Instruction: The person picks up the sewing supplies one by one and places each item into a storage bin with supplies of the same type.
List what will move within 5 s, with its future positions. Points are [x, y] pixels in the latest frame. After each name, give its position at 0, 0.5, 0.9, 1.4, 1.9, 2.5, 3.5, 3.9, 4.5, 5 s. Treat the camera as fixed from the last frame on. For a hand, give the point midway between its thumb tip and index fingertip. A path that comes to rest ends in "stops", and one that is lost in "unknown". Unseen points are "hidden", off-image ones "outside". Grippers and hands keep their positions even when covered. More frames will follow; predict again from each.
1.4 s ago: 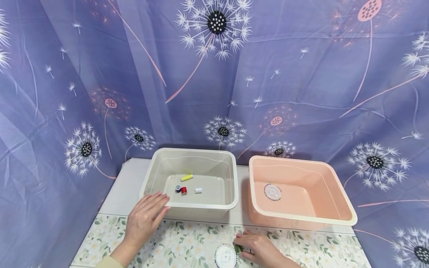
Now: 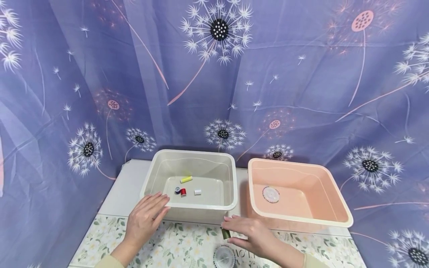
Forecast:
dark green thread spool: [226, 233] [220, 209] [215, 196] [208, 184] [202, 175] [198, 170] [196, 167] [193, 167] stops
right hand: [226, 233] [222, 209] [216, 197] [209, 185] [202, 175] [198, 171] [196, 169] [193, 171] [194, 174] [194, 175]

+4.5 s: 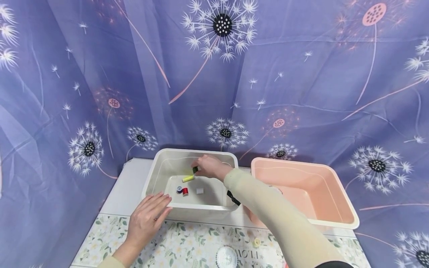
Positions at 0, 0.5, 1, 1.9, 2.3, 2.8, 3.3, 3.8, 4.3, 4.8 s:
dark green thread spool: [195, 170] [194, 171] [197, 179] stops
right hand: [196, 173] [196, 174] [199, 174] [204, 175] [212, 177] [221, 181] [230, 187] [239, 197] [246, 208] [249, 220]

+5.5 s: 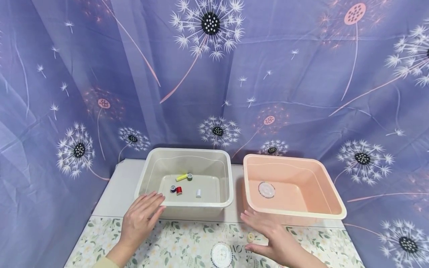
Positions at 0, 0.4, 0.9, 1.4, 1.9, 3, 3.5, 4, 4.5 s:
right hand: [244, 232] [248, 239] [252, 242] [255, 241] [256, 241] [253, 239] [251, 240] [249, 239] [247, 241]

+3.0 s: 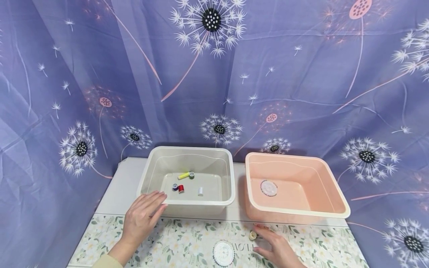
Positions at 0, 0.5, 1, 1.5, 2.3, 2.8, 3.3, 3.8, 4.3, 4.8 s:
pale yellow thread spool: [253, 236] [253, 236] [252, 238] [248, 241] [240, 236] [237, 226] [233, 215] [229, 203] [222, 192] [214, 182]
right hand: [255, 238] [253, 238] [251, 237] [249, 240] [240, 235] [238, 226] [236, 214] [230, 202] [223, 191] [216, 182]

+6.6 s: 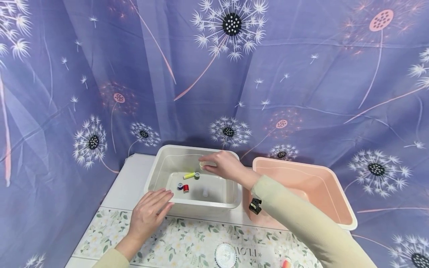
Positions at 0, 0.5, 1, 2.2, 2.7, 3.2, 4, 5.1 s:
pale yellow thread spool: [203, 165] [200, 163] [199, 160] [197, 167] [197, 181] stops
right hand: [202, 164] [200, 163] [199, 161] [201, 171] [199, 170] [197, 170] [208, 174] [241, 186]

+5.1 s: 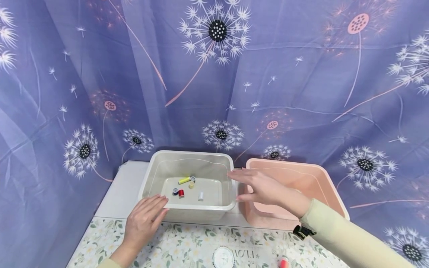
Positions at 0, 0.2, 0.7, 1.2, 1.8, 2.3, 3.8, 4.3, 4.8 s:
right hand: [234, 188] [239, 190] [250, 199] [256, 213] [260, 231] [267, 243] [288, 255] [287, 257] [286, 262]

